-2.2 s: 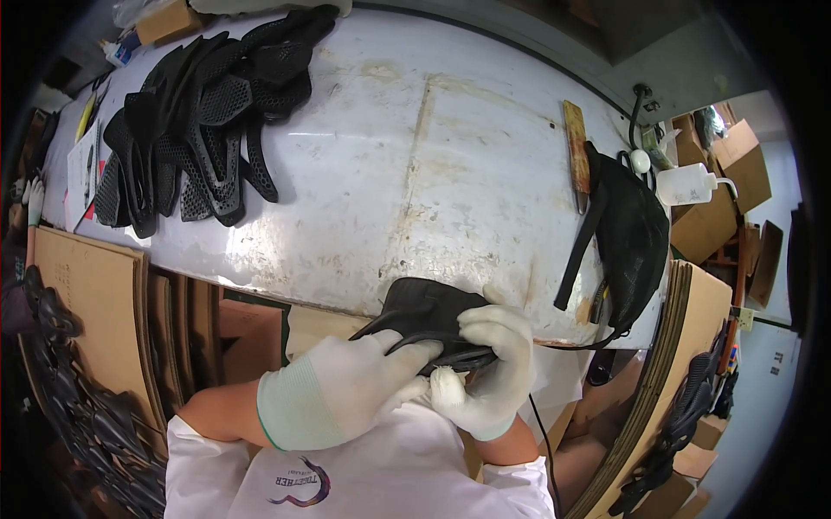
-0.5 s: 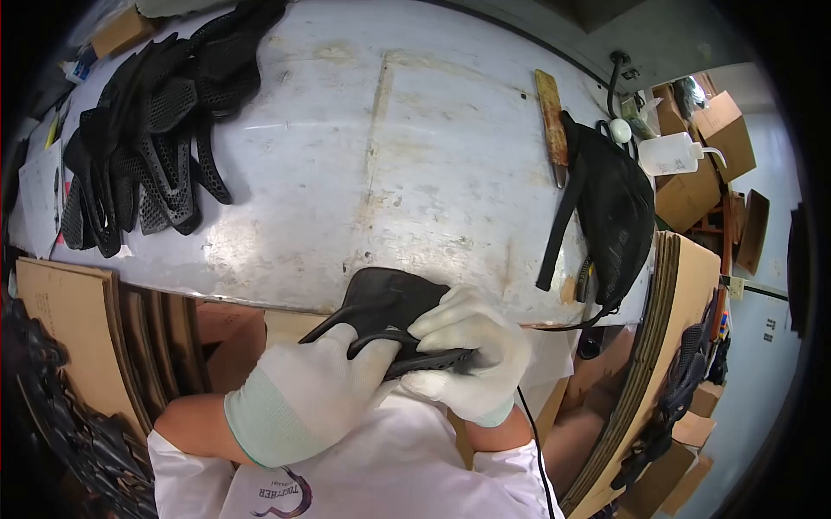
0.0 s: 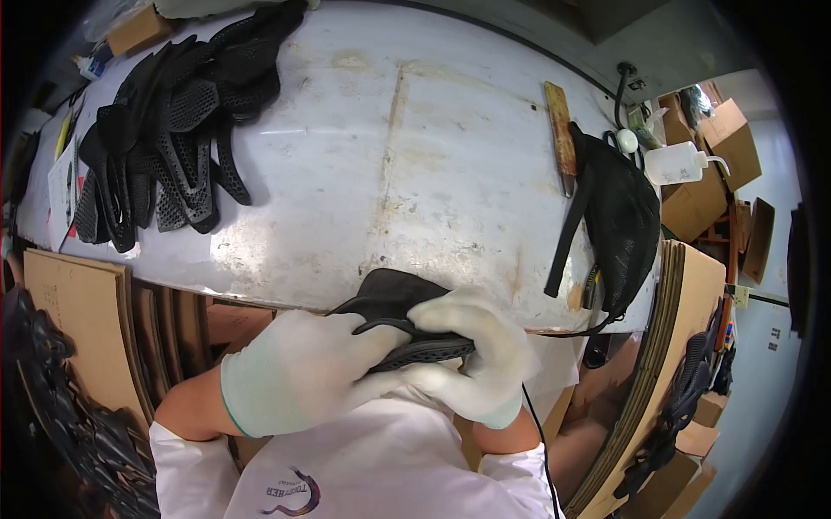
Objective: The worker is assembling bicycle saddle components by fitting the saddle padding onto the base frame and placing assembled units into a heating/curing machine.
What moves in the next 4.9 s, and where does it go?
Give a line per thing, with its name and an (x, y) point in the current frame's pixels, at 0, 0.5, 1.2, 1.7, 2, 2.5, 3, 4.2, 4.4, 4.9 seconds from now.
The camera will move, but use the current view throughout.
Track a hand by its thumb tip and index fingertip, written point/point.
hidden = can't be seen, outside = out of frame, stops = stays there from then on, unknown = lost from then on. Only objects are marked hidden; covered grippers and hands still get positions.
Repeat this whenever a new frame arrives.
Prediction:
assembled black lattice saddle: (405, 322) (402, 315) (391, 406) (390, 387) (390, 384) (402, 385) (401, 385) (411, 350) (522, 349) (452, 298)
left hand: (398, 378)/(395, 336) (391, 369)/(388, 322) (388, 444)/(389, 383) (373, 371)/(379, 312) (372, 365)/(374, 305) (397, 395)/(401, 326) (403, 387)/(405, 330) (344, 377)/(374, 329) (474, 439)/(504, 373) (408, 380)/(420, 327)
right hand: (401, 363)/(423, 322) (395, 375)/(431, 307) (422, 409)/(425, 393) (421, 348)/(426, 320) (413, 346)/(419, 320) (426, 379)/(431, 317) (418, 374)/(426, 324) (504, 330)/(416, 296) (489, 315)/(468, 292) (485, 314)/(475, 260)

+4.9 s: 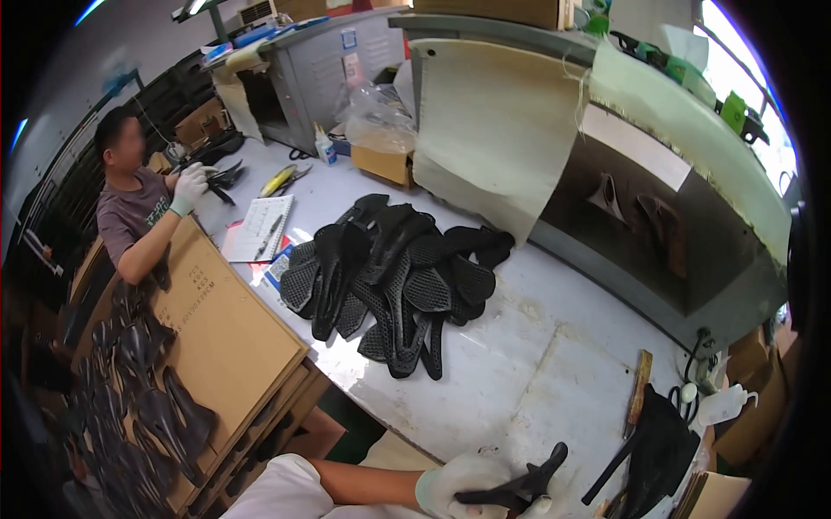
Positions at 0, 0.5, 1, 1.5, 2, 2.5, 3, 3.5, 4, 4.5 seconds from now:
assembled black lattice saddle: (522, 485) (578, 426) (661, 513) hidden hidden hidden hidden hidden hidden hidden
black lattice saddle padding: (334, 266) (334, 266) (334, 266) (334, 266) (334, 266) (334, 266) (329, 261) (514, 385) (583, 425) (583, 442)
black saddle base with rails: (656, 223) (656, 223) (656, 223) (656, 223) (656, 223) (656, 223) (656, 223) (656, 223) (656, 223) (668, 244)
left hand: (477, 518)/(502, 492) (456, 403)/(463, 368) (553, 517)/(586, 480) (475, 510)/(525, 486) (430, 466)/(449, 436) (391, 335)/(387, 315) (321, 305)/(312, 276) (472, 463)/(497, 431) (653, 301)/(656, 270) (659, 257)/(660, 221)
right hand: (536, 502)/(544, 468) (562, 507)/(537, 506) outside unknown

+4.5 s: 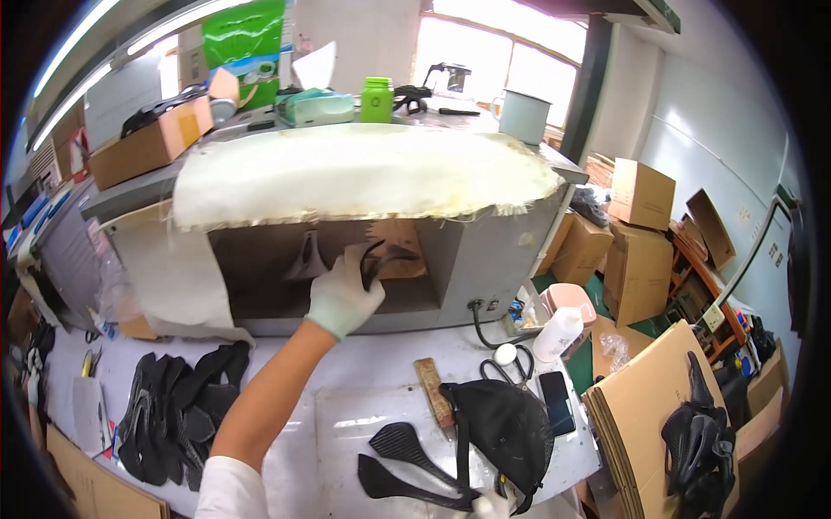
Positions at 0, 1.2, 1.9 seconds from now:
black lattice saddle padding: (409, 470) (319, 466) (319, 466)
dark saddle base shell: (308, 258) (308, 258) (369, 400)
black saddle base with rails: (384, 258) (351, 243) hidden
left hand: (372, 281)/(355, 250) outside/(275, 504) outside
right hand: (477, 498)/(468, 488) (340, 284)/(330, 290) (381, 446)/(394, 419)

